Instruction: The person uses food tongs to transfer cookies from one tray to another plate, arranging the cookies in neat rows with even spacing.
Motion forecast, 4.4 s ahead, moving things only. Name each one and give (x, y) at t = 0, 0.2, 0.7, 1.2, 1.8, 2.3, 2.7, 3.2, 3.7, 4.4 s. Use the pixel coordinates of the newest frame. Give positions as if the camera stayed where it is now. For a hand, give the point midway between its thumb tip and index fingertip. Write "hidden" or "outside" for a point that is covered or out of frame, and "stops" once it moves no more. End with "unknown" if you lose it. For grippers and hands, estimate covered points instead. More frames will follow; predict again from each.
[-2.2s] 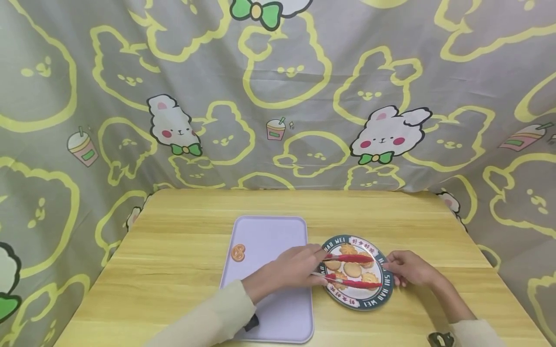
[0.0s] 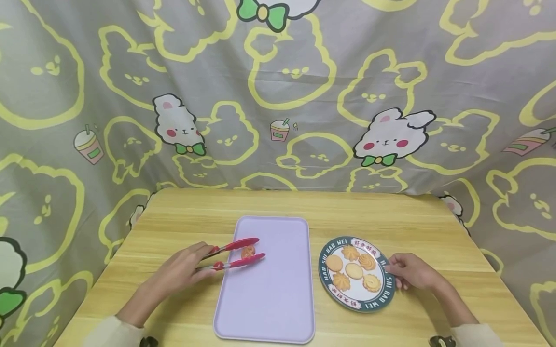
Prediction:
red-tipped metal food tongs: (221, 257) (226, 256) (218, 264) (220, 264) (249, 257) (302, 262) (323, 279) (326, 281) (293, 257) (210, 238)
brown pretzel-shaped cookie: (248, 252) (251, 258) (251, 258) (253, 257) (284, 253) (337, 264) (357, 287) (360, 293) stops
left hand: (215, 264) (219, 263) (212, 271) (213, 271) (244, 262) (295, 267) (317, 283) (320, 285) (287, 261) (211, 242)

